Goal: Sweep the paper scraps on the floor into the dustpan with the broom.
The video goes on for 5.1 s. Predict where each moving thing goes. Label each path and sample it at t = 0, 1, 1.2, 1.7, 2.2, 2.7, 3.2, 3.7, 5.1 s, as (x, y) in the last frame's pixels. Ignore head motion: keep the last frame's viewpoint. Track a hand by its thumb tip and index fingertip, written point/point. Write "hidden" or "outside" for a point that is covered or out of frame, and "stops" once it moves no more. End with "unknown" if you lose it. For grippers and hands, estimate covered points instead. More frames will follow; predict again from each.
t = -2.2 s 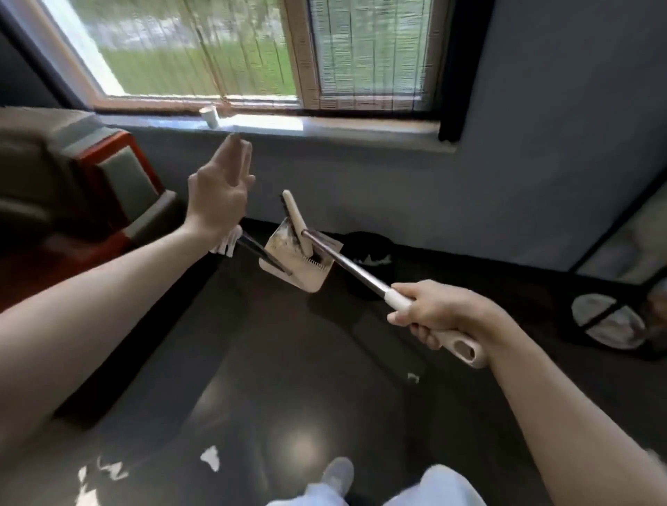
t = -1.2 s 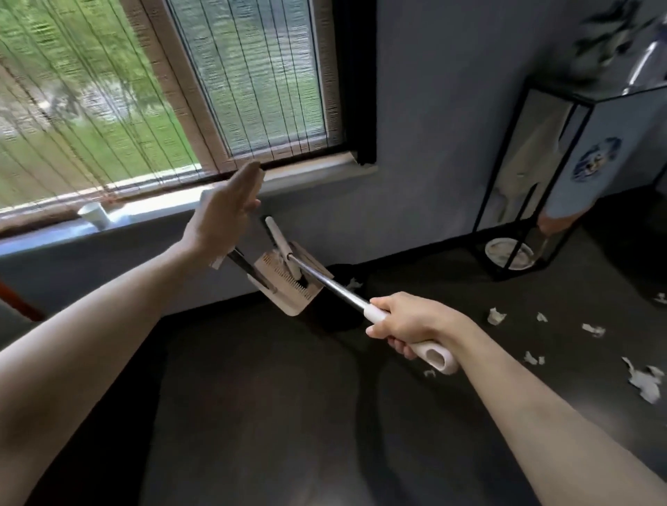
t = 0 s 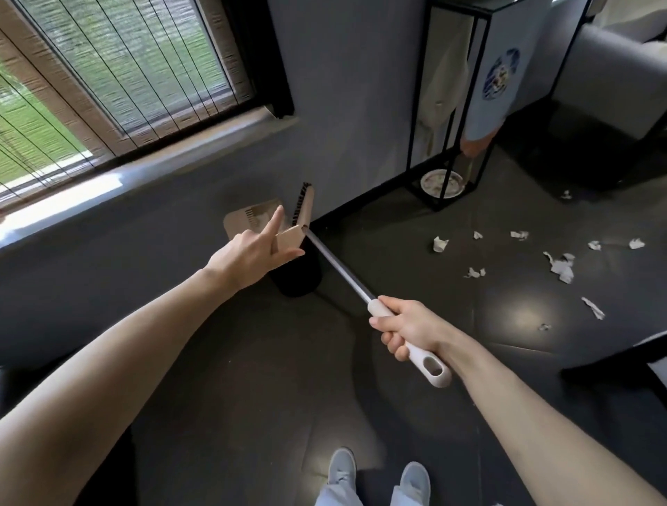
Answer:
broom with metal pole and white grip: (342, 269) (362, 260) (364, 267) (375, 259) (378, 278) (367, 263) (371, 270) (401, 228) outside
beige long-handled dustpan: (252, 219) (277, 215) (288, 221) (266, 209) (288, 229) (277, 209) (276, 233) (316, 240) outside
pile of paper scraps: hidden (298, 235) (308, 240) (317, 244) (317, 244) (317, 244) (317, 244) (317, 244) hidden
left hand: (301, 251)/(280, 203) (305, 304)/(324, 265) (314, 313)/(331, 275) (299, 284)/(300, 249) (307, 280)/(311, 235) (302, 257)/(297, 214) (280, 242)/(276, 198) (270, 79)/(245, 39) outside
right hand: (370, 323)/(370, 299) (388, 316)/(389, 310) (389, 322)/(387, 302) (400, 311)/(399, 291) (399, 327)/(398, 309) (393, 316)/(400, 293) (390, 317)/(397, 297) (428, 285)/(432, 262) outside

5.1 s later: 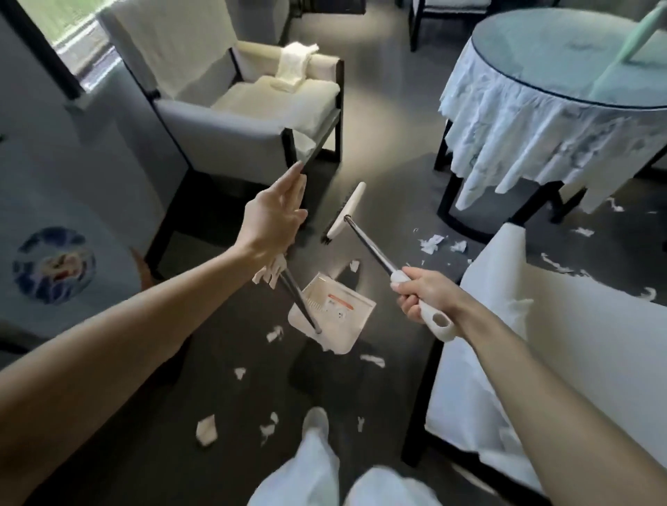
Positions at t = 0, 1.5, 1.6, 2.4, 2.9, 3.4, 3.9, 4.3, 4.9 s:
broom with metal pole and white grip: (372, 247) outside outside outside outside outside outside outside outside
beige long-handled dustpan: (330, 313) outside outside outside outside outside outside outside outside
left hand: (301, 209)/(296, 157) outside outside outside outside outside outside outside outside
right hand: (387, 288)/(385, 274) outside outside outside outside outside outside outside outside

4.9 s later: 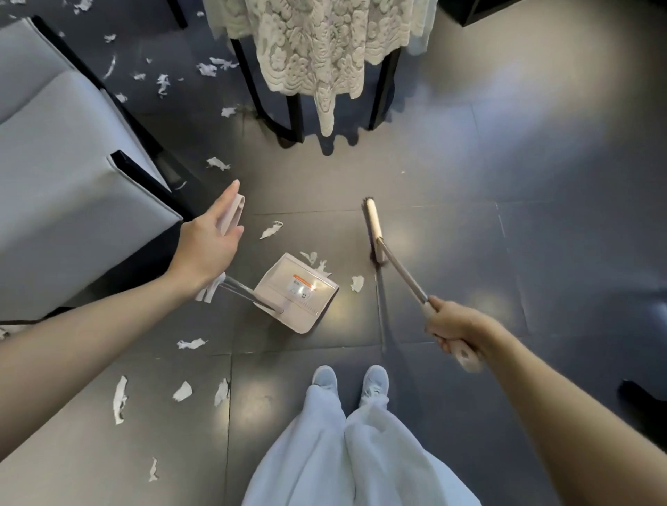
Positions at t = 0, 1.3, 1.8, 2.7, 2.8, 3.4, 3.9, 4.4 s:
broom with metal pole and white grip: (403, 273) (416, 134) (317, 224) (389, 331) (391, 359) (317, 367) (286, 355) (269, 398)
beige long-handled dustpan: (295, 294) (371, 157) (299, 253) (284, 464) (289, 477) (246, 477) (220, 424) (206, 442)
tapered white paper scrap: (272, 230) (272, 230) (272, 230) (272, 230) (272, 230) (272, 230) (272, 230) (170, 409)
small white paper wad: (357, 283) (357, 283) (357, 283) (357, 283) (354, 316) (281, 343) (281, 343) hidden
twisted white paper scrap: (310, 258) (310, 258) (310, 258) (310, 258) (310, 258) (267, 363) (252, 345) hidden
left hand: (238, 225)/(235, 180) (321, 118)/(316, 75) (221, 227)/(205, 176) (186, 464)/(164, 431) (193, 476)/(172, 441) (151, 461)/(127, 425) (142, 381)/(119, 346) (132, 403)/(106, 367)
right hand: (426, 327)/(420, 311) (441, 169)/(437, 168) (357, 245)/(350, 244) (436, 368)/(430, 366) (431, 395)/(427, 401) (361, 406)/(357, 414) (335, 396)/(322, 370) (351, 433)/(327, 426)

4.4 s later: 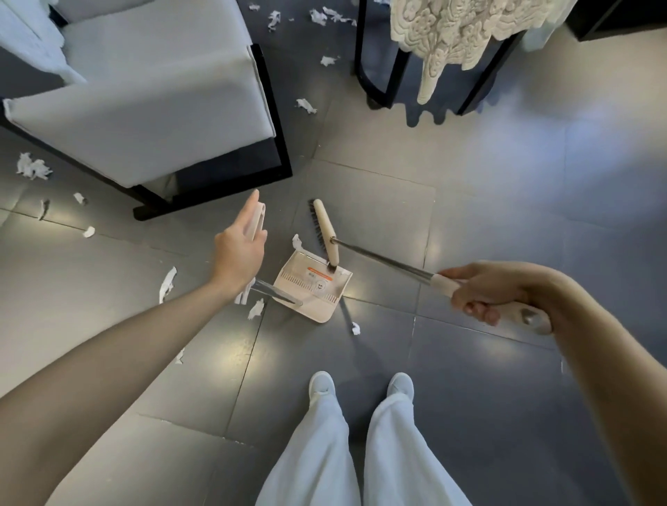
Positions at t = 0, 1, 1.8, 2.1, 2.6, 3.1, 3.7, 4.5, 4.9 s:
broom with metal pole and white grip: (384, 260) (379, 304) (384, 482) outside (353, 371) (345, 449) (308, 376) outside (116, 439)
beige long-handled dustpan: (310, 287) (305, 325) (324, 491) outside (264, 466) (262, 472) outside outside outside
left hand: (262, 230)/(253, 190) (248, 277)/(236, 235) (267, 427)/(261, 384) (230, 439)/(219, 396) (190, 410)/(170, 372) (185, 413)/(164, 374) outside/(42, 486) outside outside
right hand: (457, 305)/(434, 294) (468, 371)/(430, 327) outside outside (391, 435)/(384, 444) outside/(406, 489) (371, 444)/(364, 418) outside (185, 474)/(183, 447)

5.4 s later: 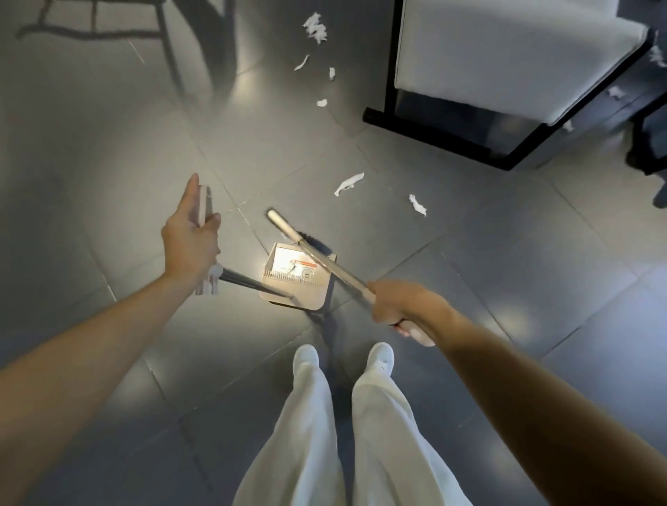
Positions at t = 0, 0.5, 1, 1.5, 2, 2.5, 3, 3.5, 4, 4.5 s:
broom with metal pole and white grip: (336, 269) (321, 220) (378, 141) (379, 132) (443, 139) (364, 121) outside outside outside outside
beige long-handled dustpan: (297, 278) (252, 241) (310, 175) (336, 138) (353, 119) (333, 104) (276, 20) outside outside outside
large crumpled white paper scrap: (315, 27) (315, 27) (315, 27) (315, 27) (315, 27) (315, 27) (315, 27) (315, 27) (315, 27) outside
left hand: (214, 214)/(189, 175) (194, 181)/(181, 137) (267, 109)/(261, 65) (299, 74)/(298, 29) (344, 56)/(362, 17) (336, 35)/outside outside outside outside outside
right hand: (380, 317)/(369, 306) (390, 268)/(369, 257) (409, 187)/(403, 180) (446, 171)/(423, 166) (466, 189)/(457, 183) (380, 169)/(373, 165) (349, 31)/(350, 36) outside outside outside

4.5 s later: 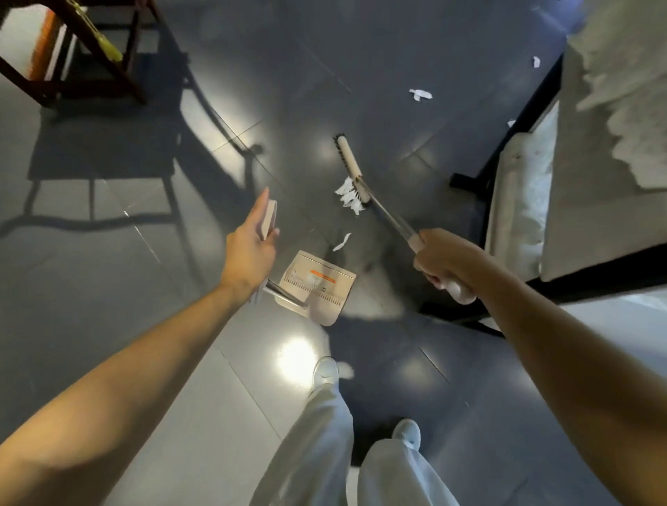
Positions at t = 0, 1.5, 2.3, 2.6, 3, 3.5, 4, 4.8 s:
broom with metal pole and white grip: (388, 214) outside outside outside outside outside outside outside
beige long-handled dustpan: (315, 288) outside outside outside outside outside outside outside
large crumpled white paper scrap: (350, 195) outside outside outside outside outside outside outside
left hand: (275, 231)/(262, 189) outside outside outside outside outside outside outside
right hand: (427, 267)/(421, 265) (484, 8)/(480, 13) outside outside outside outside outside outside

